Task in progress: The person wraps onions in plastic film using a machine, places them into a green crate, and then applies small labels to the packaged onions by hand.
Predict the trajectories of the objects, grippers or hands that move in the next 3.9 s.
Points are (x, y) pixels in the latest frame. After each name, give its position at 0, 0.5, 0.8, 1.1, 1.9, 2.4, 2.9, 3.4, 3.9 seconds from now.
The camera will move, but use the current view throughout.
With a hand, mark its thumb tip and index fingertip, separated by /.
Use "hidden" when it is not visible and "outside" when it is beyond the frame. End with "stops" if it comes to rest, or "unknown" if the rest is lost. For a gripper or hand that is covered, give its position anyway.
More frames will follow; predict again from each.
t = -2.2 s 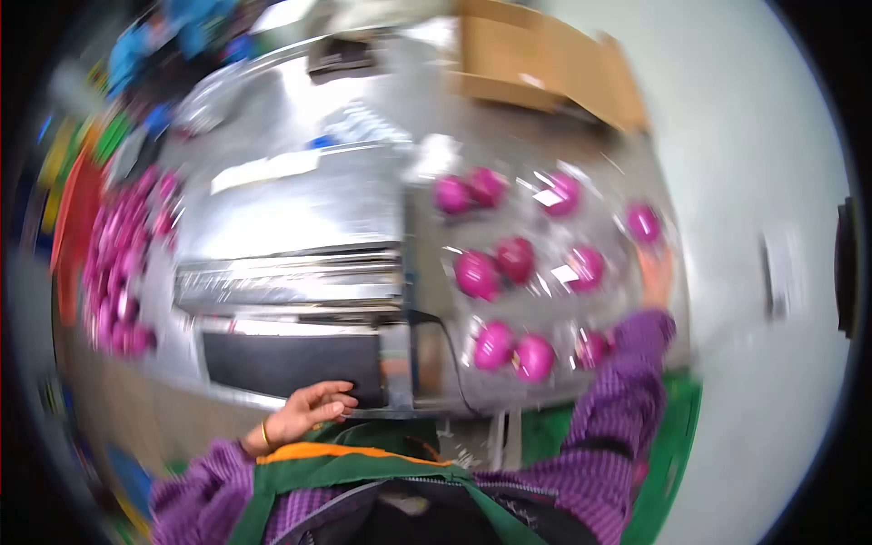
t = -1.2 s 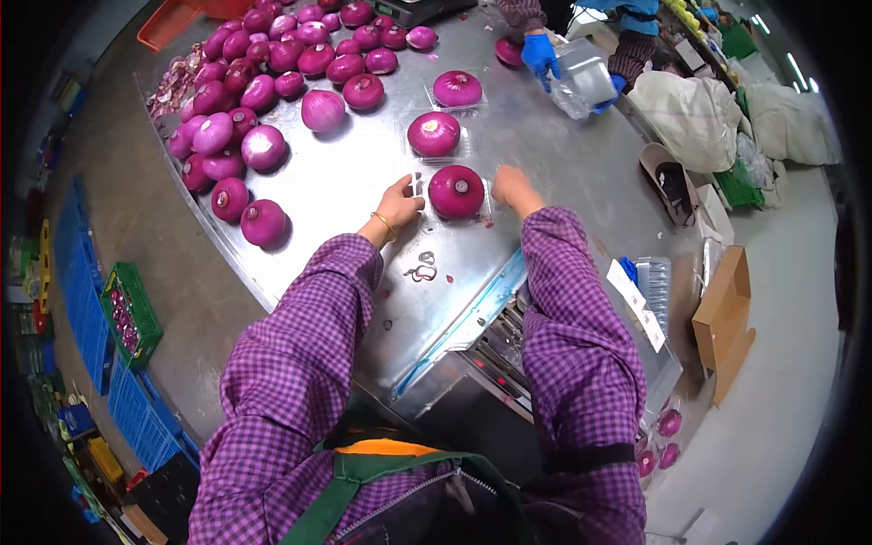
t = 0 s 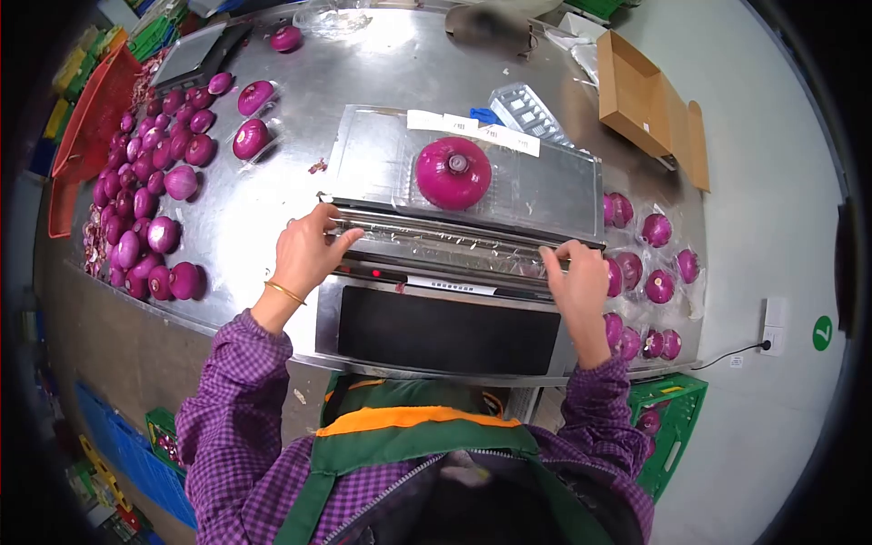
red onion in clear plastic tray: (454, 173) (454, 173) (454, 173) (455, 206) (422, 365) (429, 389) (420, 412) (238, 312) (240, 302)
clear plastic wrapping film: (447, 249) (458, 257) (464, 137) (458, 214) (452, 251) (452, 251) (452, 251) (452, 251) hidden
left hand: (362, 233)/(342, 213) (328, 252)/(344, 266) (407, 76)/(417, 92) (406, 165)/(419, 181) (362, 355)/(372, 366) (417, 397)/(424, 385) (333, 395)/(387, 384) (207, 300)/(222, 300) (227, 170)/(229, 166)
right hand: (542, 249)/(555, 243) (606, 249)/(601, 243) (543, 96)/(529, 95) (522, 190)/(505, 195) (506, 368)/(496, 377) (447, 386)/(440, 390) (425, 361)/(397, 376) (259, 297)/(271, 281) (287, 145)/(296, 125)

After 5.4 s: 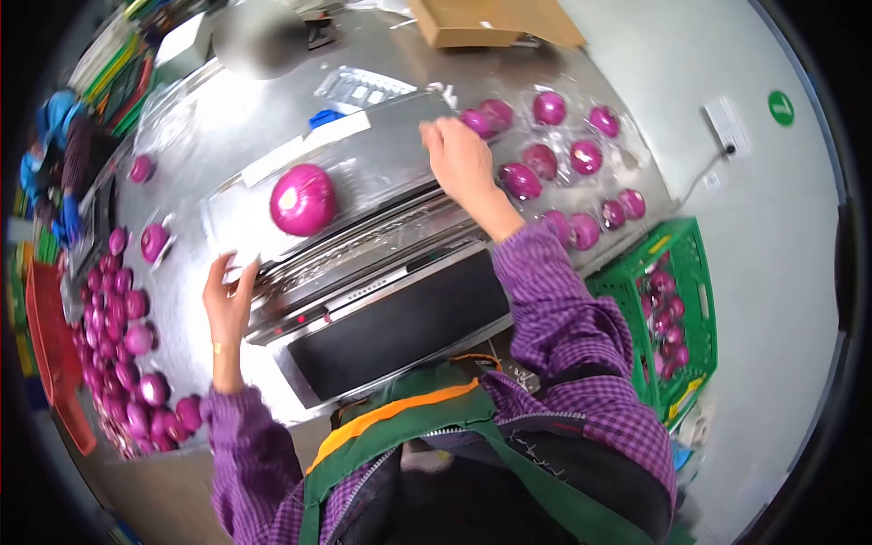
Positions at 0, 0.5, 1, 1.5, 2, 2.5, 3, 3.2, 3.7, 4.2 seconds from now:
red onion in clear plastic tray: (302, 200) (302, 200) (302, 200) (337, 311) (380, 366) (405, 383) (420, 419) (402, 414) (222, 389) (198, 358)
clear plastic wrapping film: (357, 243) (347, 284) (306, 187) (365, 290) (351, 253) stops
left hand: (254, 266)/(236, 253) (267, 349)/(252, 323) (228, 172)/(237, 165) (276, 299)/(303, 295) (337, 377)/(354, 383) (355, 398)/(364, 395) (374, 400)/(363, 373) (361, 435)/(372, 394) (202, 400)/(217, 378) (185, 342)/(194, 334)
right hand: (425, 132)/(436, 140) (435, 228)/(425, 228) (321, 120)/(319, 116) (383, 246)/(395, 269) (435, 333)/(435, 346) (465, 349)/(464, 360) (420, 396)/(406, 390) (411, 362)/(387, 369) (276, 408)/(259, 371) (178, 301)/(189, 293)

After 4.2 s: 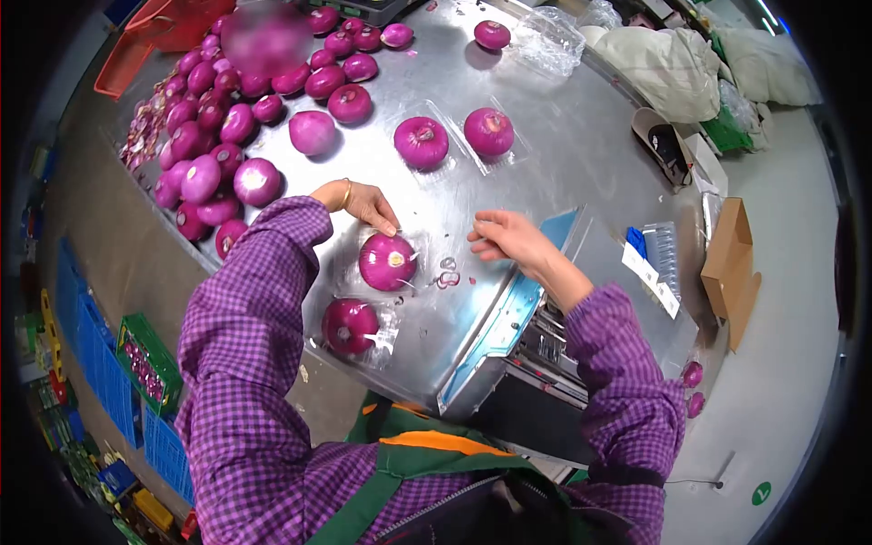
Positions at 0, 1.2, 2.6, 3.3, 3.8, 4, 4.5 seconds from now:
red onion in clear plastic tray: (421, 142) (628, 321) (696, 374) (584, 419) (522, 433) (520, 437) (492, 448)
clear plastic wrapping film: (589, 360) (589, 360) (684, 332) (591, 406) (582, 362) stops
left hand: (396, 233)/(393, 225) (602, 331)/(610, 304) (725, 284)/(723, 305) (603, 404)/(585, 415) (503, 442)/(492, 442) (493, 425)/(492, 430) (488, 462)/(491, 443)
right hand: (476, 226)/(474, 221) (666, 334)/(662, 323) (756, 364)/(759, 346) (635, 423)/(626, 409) (580, 456)/(567, 456) (583, 454)/(573, 457) (518, 457)/(516, 456)

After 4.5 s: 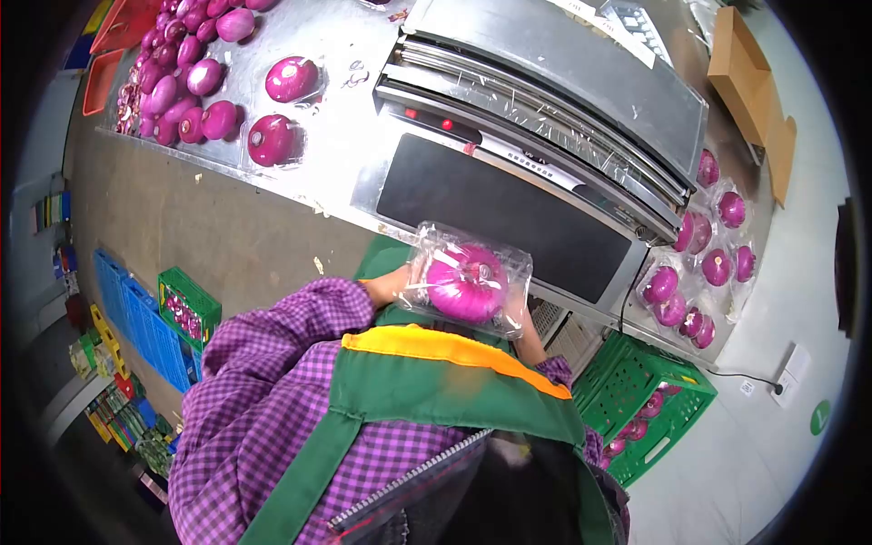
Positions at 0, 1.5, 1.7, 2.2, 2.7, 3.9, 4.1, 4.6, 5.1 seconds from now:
red onion in clear plastic tray: (466, 282) (326, 171) stops
red onion in clear plastic tray: outside outside outside outside outside (546, 37) stops
clear plastic wrapping film: (534, 123) (534, 123) (534, 123) (534, 123) (534, 123) (534, 123) (521, 115) (514, 144) (547, 49)
left hand: (436, 282)/(444, 259) (281, 191)/(293, 202) (264, 104)/(268, 123) outside outside (491, 29)/(489, 8) (431, 48)/(421, 39) (395, 111)/(401, 88) outside
right hand: (492, 287)/(490, 286) outside outside outside outside (536, 63)/(579, 2) (614, 125)/(646, 108) (649, 188)/(645, 183) (632, 21)/(622, 13)

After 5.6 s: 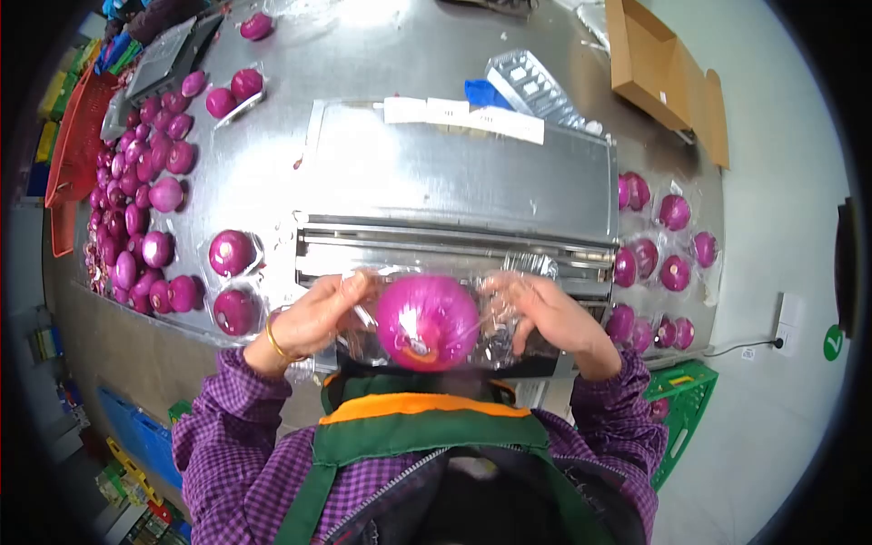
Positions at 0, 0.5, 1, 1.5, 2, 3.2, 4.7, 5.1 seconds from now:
red onion in clear plastic tray: (426, 322) (425, 365) (419, 389) (427, 417) (428, 410) (446, 355) stops
wrapped tray of two red onions: (674, 332) (674, 332) (674, 332) (674, 332) (674, 332) (676, 317) (594, 490) (596, 487)
clear plastic wrapping film: (436, 293) (457, 242) (457, 242) (457, 242) (457, 242) (457, 242) hidden hidden
left hand: (365, 275)/(385, 296) (379, 336)/(393, 348) (321, 364)/(332, 372) (422, 406)/(437, 402) (387, 398)/(413, 384) (378, 385)/(369, 368) (594, 482)/(617, 477) (595, 481)/(619, 477)
right hand: (506, 287)/(484, 286) (485, 346)/(471, 353) (535, 378)/(526, 389) (457, 395)/(436, 395) (555, 413)/(528, 391) (678, 335)/(691, 324) (614, 495)/(608, 493) (601, 489)/(598, 492)

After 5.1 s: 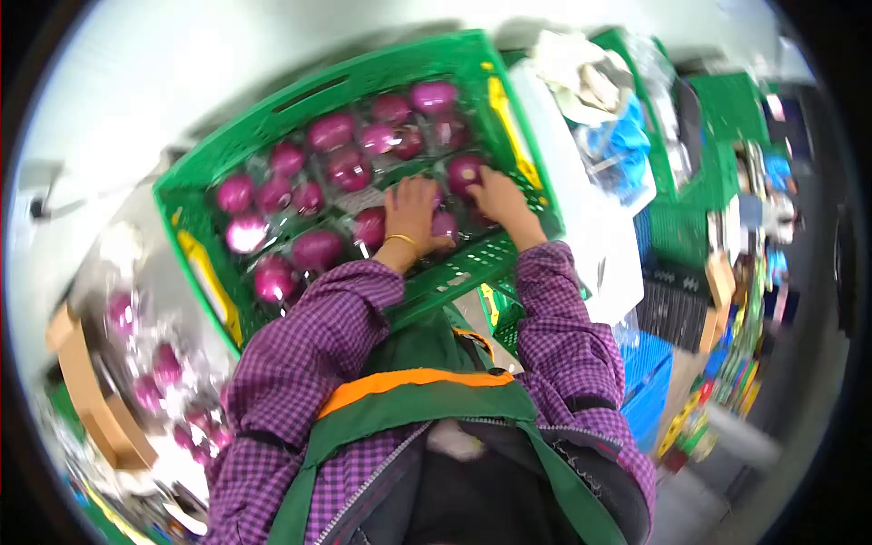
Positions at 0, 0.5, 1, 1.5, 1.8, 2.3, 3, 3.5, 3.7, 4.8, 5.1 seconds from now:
sheet of small sticker labels: hidden (603, 347) (584, 335) (592, 344) (602, 368) (545, 380) (411, 426) (354, 448) (338, 438) (356, 450) (377, 436)
small sticker label: hidden hidden hidden hidden hidden hidden hidden (279, 346) (268, 312) (257, 359) (257, 359)
left hand: (446, 242)/(431, 180) (445, 237)/(436, 179) (494, 230)/(488, 209) (578, 330)/(581, 318) (555, 335)/(547, 306) (474, 366)/(447, 331) (388, 380)/(378, 365) (346, 430)/(347, 425) (344, 432)/(344, 426) (352, 435)/(361, 422) (367, 442)/(376, 436)
right hand: (471, 187)/(480, 177) (517, 346)/(509, 344) (581, 354)/(584, 365) (579, 359)/(578, 356) (592, 375)/(590, 361) (574, 389)/(565, 369) (407, 366)/(391, 362) (285, 336)/(286, 333) (269, 305)/(268, 298) (359, 432)/(347, 434) (312, 325)/(308, 320)

